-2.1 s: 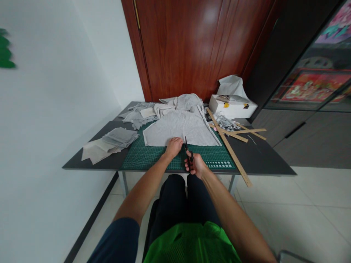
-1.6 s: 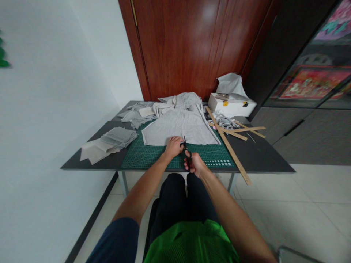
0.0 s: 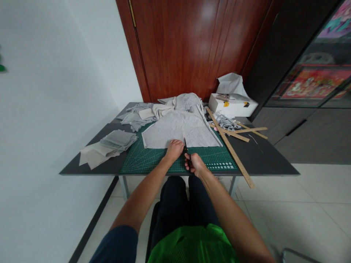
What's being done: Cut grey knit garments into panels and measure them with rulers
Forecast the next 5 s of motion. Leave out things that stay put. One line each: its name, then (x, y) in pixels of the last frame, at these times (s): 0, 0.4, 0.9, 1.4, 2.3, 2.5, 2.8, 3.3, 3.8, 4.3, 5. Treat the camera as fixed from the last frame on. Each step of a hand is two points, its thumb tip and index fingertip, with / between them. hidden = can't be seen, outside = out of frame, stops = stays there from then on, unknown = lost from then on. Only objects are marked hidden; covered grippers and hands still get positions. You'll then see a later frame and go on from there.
black scissors: (187, 153) (187, 150) (186, 148) (186, 146) (185, 143) (185, 143) (185, 142) (185, 140) (185, 139) (184, 138) (184, 136)
right hand: (186, 155)/(186, 159) (185, 152)/(185, 157) (185, 150)/(185, 155) (184, 148)/(184, 152) (184, 146)/(184, 150) (184, 145)/(183, 149) (184, 144)/(183, 148) (184, 142)/(183, 146) (184, 142)/(183, 145) (184, 141)/(183, 144) (183, 139)/(183, 142)

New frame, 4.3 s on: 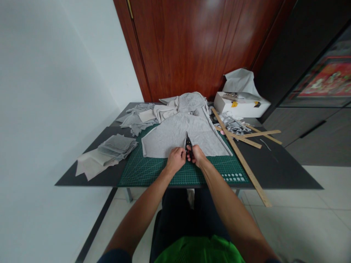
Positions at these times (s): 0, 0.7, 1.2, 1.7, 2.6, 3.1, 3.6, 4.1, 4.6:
black scissors: (189, 144) (188, 142) (189, 143) (192, 151) (193, 155) (192, 153) (190, 152) (188, 148) (189, 148)
grey knit fabric panel: (182, 134) (181, 134) (180, 134) (181, 141) (180, 145) (179, 145) stops
left hand: (183, 152)/(185, 154) (183, 153)/(185, 154) (178, 147)/(180, 142) (182, 160)/(179, 151) (180, 146)/(180, 143) (181, 143)/(179, 137) stops
right hand: (188, 147)/(187, 151) (187, 145)/(187, 149) (188, 146)/(188, 149) (190, 154)/(191, 160) (194, 159)/(194, 166) (192, 156)/(192, 163) (190, 155)/(190, 162) (188, 151)/(189, 157) (189, 152)/(190, 158)

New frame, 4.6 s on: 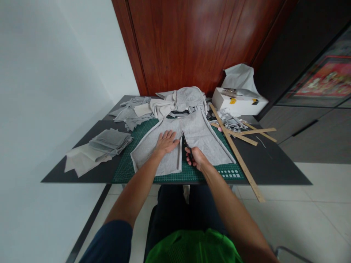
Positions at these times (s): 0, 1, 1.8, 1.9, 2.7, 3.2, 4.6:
black scissors: (186, 145) (184, 143) (184, 141) (184, 141) (183, 139) (183, 137) (197, 137)
grey knit fabric panel: (173, 142) (173, 142) (172, 142) (172, 143) (171, 142) (171, 142) (169, 149)
left hand: (178, 140)/(175, 132) (178, 140)/(175, 133) (178, 140)/(175, 133) (178, 140)/(175, 133) (178, 141)/(175, 133) (178, 140)/(175, 133) (175, 133)/(178, 132)
right hand: (186, 149)/(187, 154) (185, 147)/(185, 152) (184, 145)/(184, 150) (184, 145)/(184, 150) (183, 143)/(184, 147) (182, 142)/(183, 145) (193, 142)/(195, 150)

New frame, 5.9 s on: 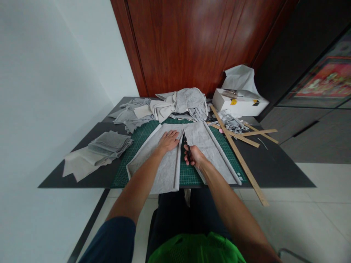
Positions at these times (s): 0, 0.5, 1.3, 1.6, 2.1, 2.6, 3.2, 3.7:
black scissors: (185, 144) (185, 142) (185, 143) (185, 142) (184, 140) (184, 138) (184, 137) (183, 136)
grey knit fabric panel: (166, 153) (165, 155) (165, 156) (164, 155) (163, 156) (162, 157) (161, 157) (159, 158)
right hand: (185, 146)/(185, 152) (184, 145)/(184, 150) (184, 147)/(185, 151) (184, 145)/(184, 149) (184, 143)/(184, 148) (184, 142)/(183, 145) (183, 139)/(183, 143) (183, 138)/(182, 141)

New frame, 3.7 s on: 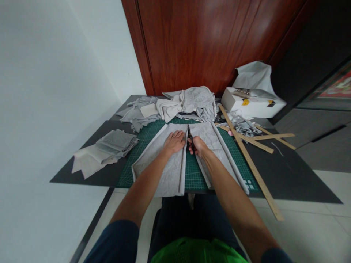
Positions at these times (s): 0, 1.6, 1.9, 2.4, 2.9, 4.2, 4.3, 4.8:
black scissors: (190, 137) (198, 139) (184, 139) (178, 141) (176, 141) hidden hidden (174, 141)
grey knit fabric panel: (164, 159) (164, 160) (163, 161) (159, 159) stops
grey knit fabric piece: hidden (219, 155) (219, 155) (219, 155) (213, 154) (202, 156) (202, 156) (206, 152)
left hand: (183, 140)/(185, 134) (185, 139)/(185, 145) (185, 140)/(186, 143) (177, 137)/(179, 140) (175, 138)/(174, 137) (186, 133)/(189, 135) (186, 131)/(190, 134) (213, 147)/(210, 138)
right hand: (189, 139)/(189, 143) (193, 149)/(195, 148) (181, 151)/(182, 152) (193, 147)/(187, 146) (220, 147)/(224, 143) (218, 141)/(217, 143) (219, 138)/(217, 142) (214, 130)/(213, 134)

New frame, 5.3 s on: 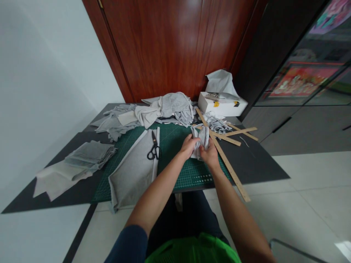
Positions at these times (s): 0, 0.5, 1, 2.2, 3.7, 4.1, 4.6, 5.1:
black scissors: (154, 148) (154, 148) (154, 148) (164, 141) (192, 133) (187, 131) stops
grey knit fabric panel: (135, 168) (135, 168) (135, 168) (172, 164) (173, 155) stops
grey knit fabric piece: (200, 140) (235, 139) (235, 148) stops
left hand: (200, 139)/(200, 136) (231, 146)/(231, 140) (208, 142)/(215, 137) (164, 146)/(164, 141) (167, 151)/(170, 145) (166, 154)/(169, 144) (165, 151)/(167, 145) (165, 149)/(165, 142)
right hand: (201, 147)/(205, 137) (232, 148)/(239, 141) (211, 144)/(213, 137) (172, 153)/(167, 146) (200, 141)/(198, 137) (196, 138)/(193, 135) (172, 148)/(168, 146) (171, 146)/(171, 140)

